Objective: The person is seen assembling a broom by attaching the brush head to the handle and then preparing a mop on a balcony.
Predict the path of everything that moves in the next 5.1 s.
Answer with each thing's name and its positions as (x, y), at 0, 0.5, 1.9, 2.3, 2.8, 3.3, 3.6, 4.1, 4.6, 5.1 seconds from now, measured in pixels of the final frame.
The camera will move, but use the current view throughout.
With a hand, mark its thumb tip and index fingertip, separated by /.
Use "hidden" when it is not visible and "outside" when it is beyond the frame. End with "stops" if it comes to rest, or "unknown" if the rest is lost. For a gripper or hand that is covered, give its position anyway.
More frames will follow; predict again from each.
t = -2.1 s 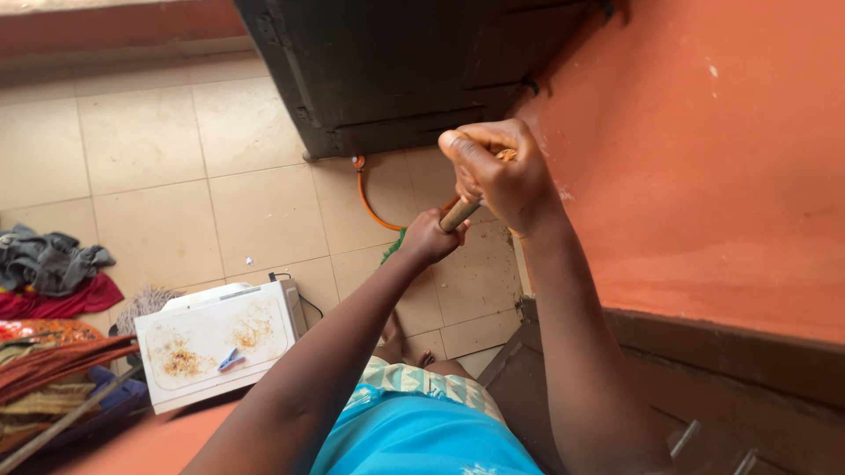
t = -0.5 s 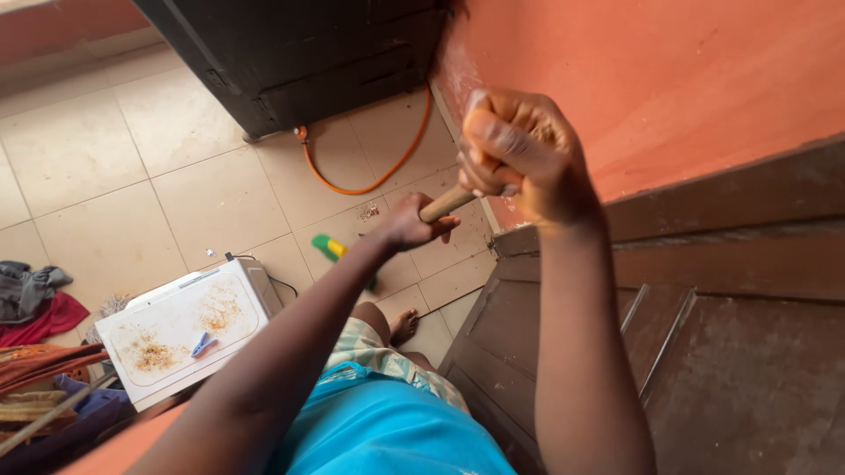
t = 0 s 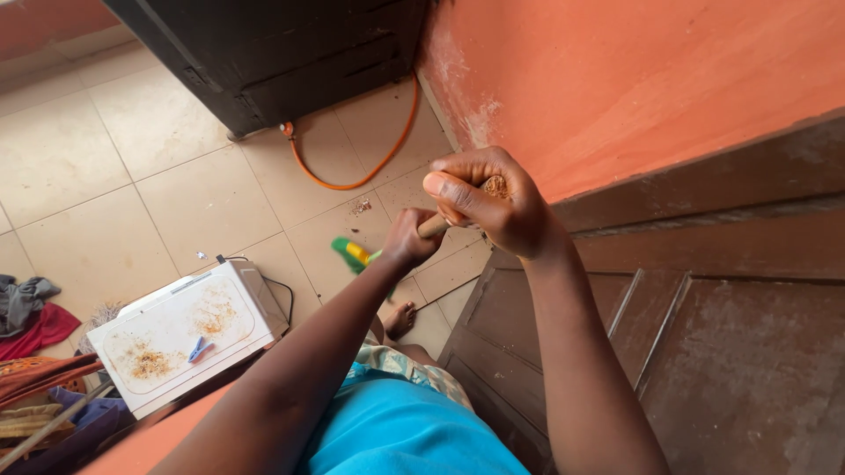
wooden-handled broom with green and yellow head: (428, 230) (431, 224) (472, 217) (480, 221) (508, 228) (494, 197) (522, 204) (497, 202) (497, 197) (470, 212)
left hand: (441, 229)/(438, 230) (446, 216)/(447, 222) (495, 217)/(485, 212) (494, 221)/(492, 214) (521, 227)/(517, 222) (499, 184)/(494, 188) (523, 196)/(521, 197) (502, 192)/(506, 182) (502, 187)/(506, 181) (492, 205)/(486, 195)
right hand: (437, 180)/(462, 208) (434, 157)/(441, 175) (480, 165)/(510, 207) (523, 171)/(537, 224) (553, 187)/(539, 217) (556, 137)/(560, 205) (599, 77)/(597, 166) (520, 154)/(552, 204) (552, 126)/(571, 190) (492, 176)/(513, 222)

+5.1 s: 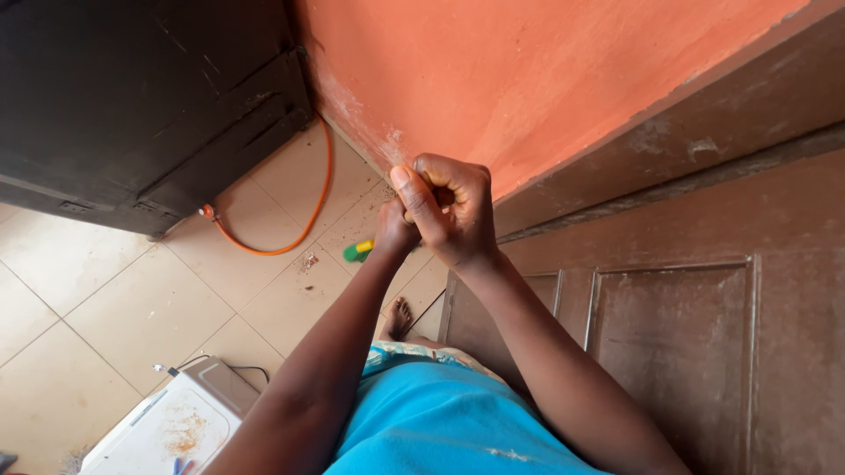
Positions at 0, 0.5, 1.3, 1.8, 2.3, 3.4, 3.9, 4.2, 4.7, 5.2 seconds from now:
wooden-handled broom with green and yellow head: (408, 218) (416, 211) (411, 186) (390, 204) (403, 176) (334, 206) (321, 210) (340, 207) (336, 212) (353, 196)
left hand: (436, 211)/(429, 203) (443, 215)/(441, 203) (431, 192)/(427, 178) (397, 198)/(394, 191) (409, 180)/(407, 175) (355, 209)/(354, 208) (334, 226)/(336, 219) (356, 216)/(361, 210) (346, 226)/(347, 225) (371, 208)/(375, 203)
right hand: (398, 172)/(432, 209) (409, 159)/(442, 191) (380, 107)/(403, 150) (384, 156)/(407, 195) (411, 98)/(424, 152) (272, 126)/(322, 177) (293, 105)/(323, 157) (293, 113)/(330, 165) (333, 101)/(361, 152) (309, 97)/(350, 155)

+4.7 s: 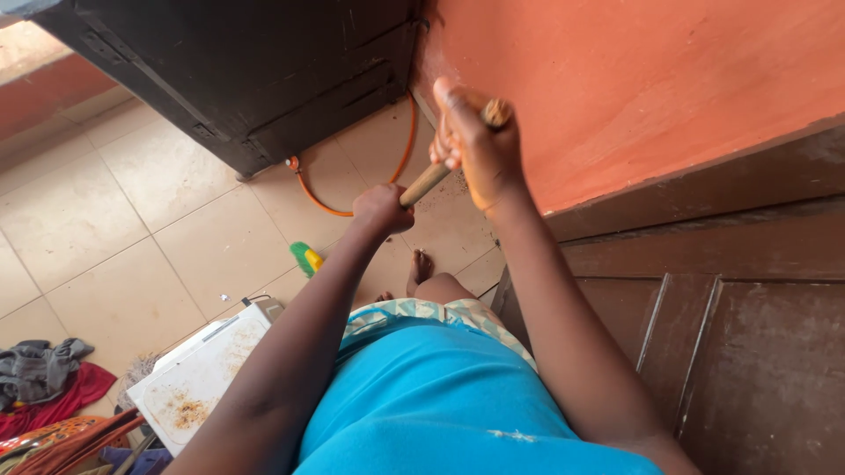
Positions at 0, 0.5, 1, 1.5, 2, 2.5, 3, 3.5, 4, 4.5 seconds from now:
wooden-handled broom with green and yellow head: (409, 197) (435, 183) (411, 201) (421, 191) (430, 190) (450, 202) (446, 214) (451, 196) (407, 185) (444, 194)
left hand: (406, 209)/(407, 208) (436, 194)/(440, 190) (408, 213)/(407, 210) (435, 200)/(426, 191) (438, 200)/(435, 193) (450, 210)/(452, 202) (448, 222)/(451, 218) (455, 210)/(463, 202) (413, 191)/(407, 185) (447, 218)/(456, 212)
right hand: (445, 86)/(463, 141) (441, 82)/(465, 146) (429, 106)/(449, 156) (386, 121)/(423, 165) (403, 127)/(442, 170) (428, 154)/(434, 180) (423, 171)/(452, 203) (443, 108)/(440, 140) (455, 86)/(458, 130) (506, 89)/(498, 134)

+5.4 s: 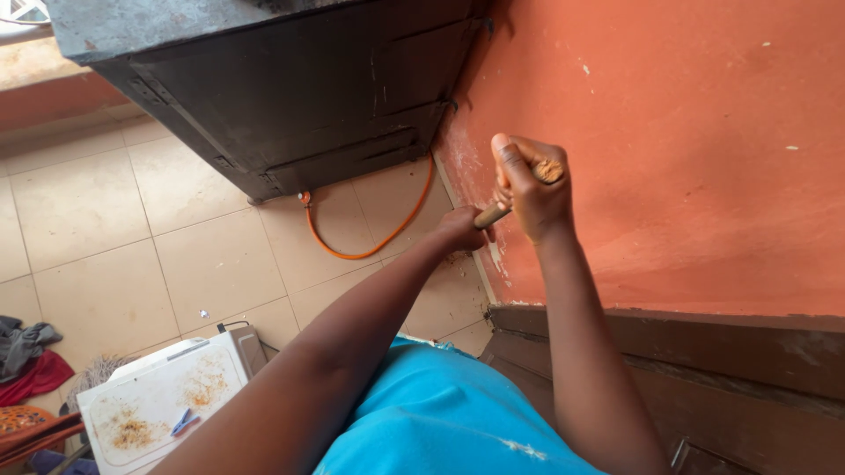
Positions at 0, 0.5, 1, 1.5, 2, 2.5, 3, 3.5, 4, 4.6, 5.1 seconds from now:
wooden-handled broom with green and yellow head: (482, 220) (491, 205) (420, 184) (442, 180) (427, 182) (433, 171) (466, 185) (454, 191) (490, 208) (516, 228) (510, 235)
left hand: (476, 242)/(489, 241) (485, 239)/(502, 230) (422, 191)/(417, 183) (448, 191)/(447, 183) (426, 195)/(426, 188) (429, 180)/(429, 173) (464, 194)/(469, 187) (454, 194)/(455, 196) (489, 216)/(487, 212) (511, 229)/(514, 230) (503, 232)/(505, 231)
right hand: (498, 140)/(503, 180) (510, 111)/(515, 149) (446, 139)/(453, 172) (463, 92)/(477, 144) (446, 101)/(454, 148) (471, 112)/(474, 159) (511, 93)/(509, 145) (491, 142)/(486, 185) (560, 128)/(554, 182) (588, 176)/(572, 217) (566, 203)/(560, 240)

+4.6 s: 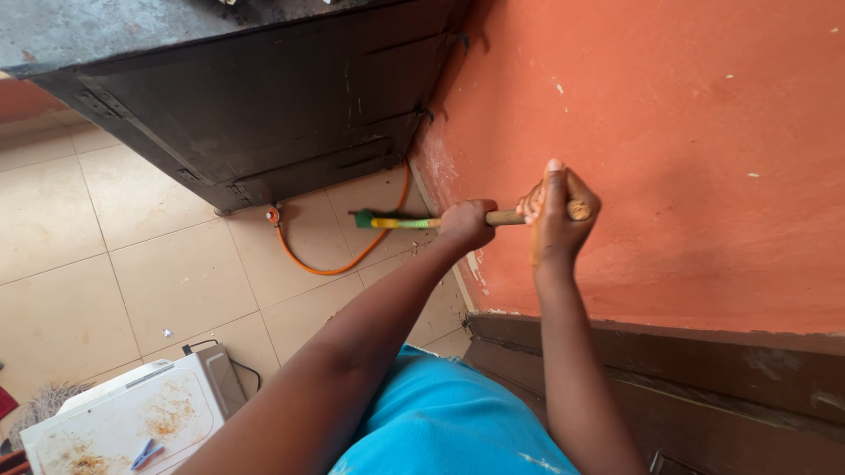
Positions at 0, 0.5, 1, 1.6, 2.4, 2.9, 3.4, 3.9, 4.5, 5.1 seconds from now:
wooden-handled broom with green and yellow head: (491, 218) (486, 225) (523, 226) (541, 232) (523, 228) (471, 215) (494, 211) (499, 230) (491, 220) (497, 201)
left hand: (489, 220)/(491, 221) (481, 223)/(484, 222) (519, 216)/(519, 221) (525, 226)/(530, 224) (518, 209)/(516, 210) (468, 200)/(463, 195) (488, 201)/(495, 196) (493, 223)/(499, 214) (484, 210)/(491, 205) (496, 189)/(497, 184)
right hand: (558, 163)/(544, 205) (538, 191)/(532, 228) (612, 176)/(601, 225) (643, 181)/(626, 227) (631, 185)/(614, 233) (566, 180)/(550, 227) (584, 140)/(581, 199) (586, 171)/(573, 211) (552, 165)/(554, 210) (559, 169)/(557, 207)

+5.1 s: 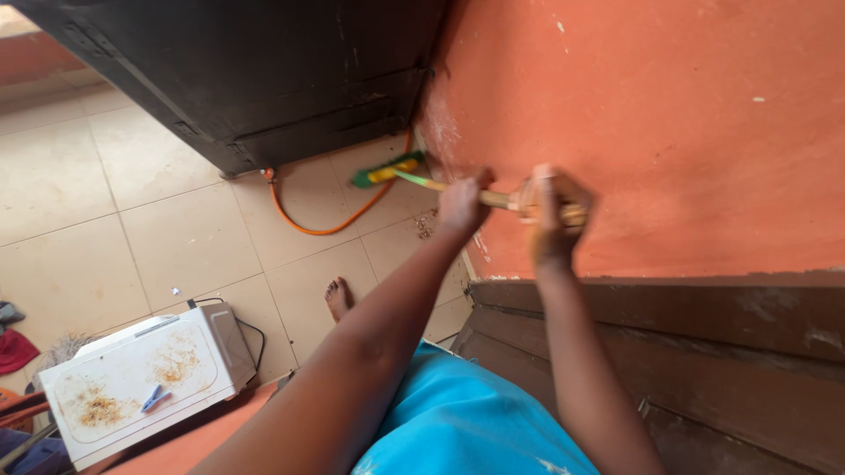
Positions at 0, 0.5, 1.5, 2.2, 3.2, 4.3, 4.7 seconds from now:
wooden-handled broom with green and yellow head: (485, 198) (493, 198) (489, 203) (495, 218) (444, 202) (496, 232) (463, 218)
left hand: (488, 186)/(489, 180) (489, 182)/(494, 182) (491, 196)/(486, 202) (521, 219)/(523, 216) (466, 199)/(466, 194) (519, 241)/(518, 243) (474, 211)/(476, 204)
right hand: (544, 170)/(540, 209) (580, 158)/(560, 206) (582, 155)/(555, 204) (593, 147)/(594, 206) (459, 129)/(486, 182) (533, 137)/(557, 205) (463, 144)/(490, 194)

